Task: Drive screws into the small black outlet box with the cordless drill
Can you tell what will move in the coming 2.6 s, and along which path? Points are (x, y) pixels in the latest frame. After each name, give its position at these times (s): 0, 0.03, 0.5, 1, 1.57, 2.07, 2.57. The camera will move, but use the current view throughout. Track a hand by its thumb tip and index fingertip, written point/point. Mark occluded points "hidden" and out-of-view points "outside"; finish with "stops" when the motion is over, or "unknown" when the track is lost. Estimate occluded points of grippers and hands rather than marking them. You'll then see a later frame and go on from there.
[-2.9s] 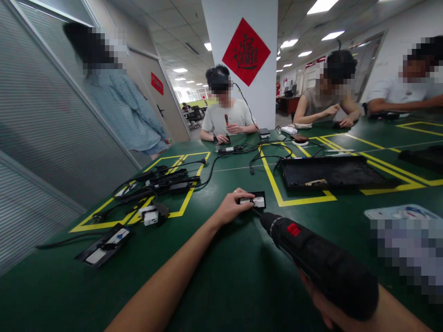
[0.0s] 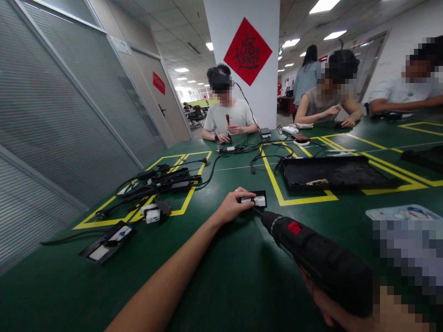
black cordless drill: hidden hidden hidden (325, 260) (341, 261) (249, 265) (181, 258)
small black outlet box: (253, 199) (253, 199) (253, 200) (254, 200) (253, 200) (244, 203) (244, 203)
left hand: (254, 204)/(257, 196) (254, 204)/(257, 196) (254, 205)/(256, 196) (254, 205)/(256, 196) (251, 200)/(254, 191) outside/(273, 265) (209, 274)/(225, 237)

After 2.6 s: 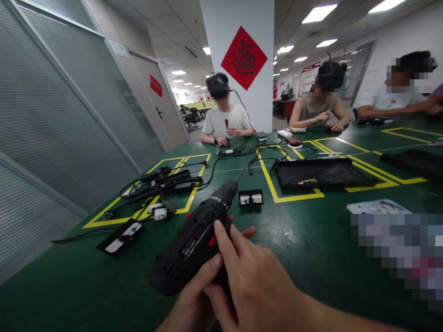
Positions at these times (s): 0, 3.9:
right hand: (215, 291)/(217, 226) (251, 203)/(249, 190)

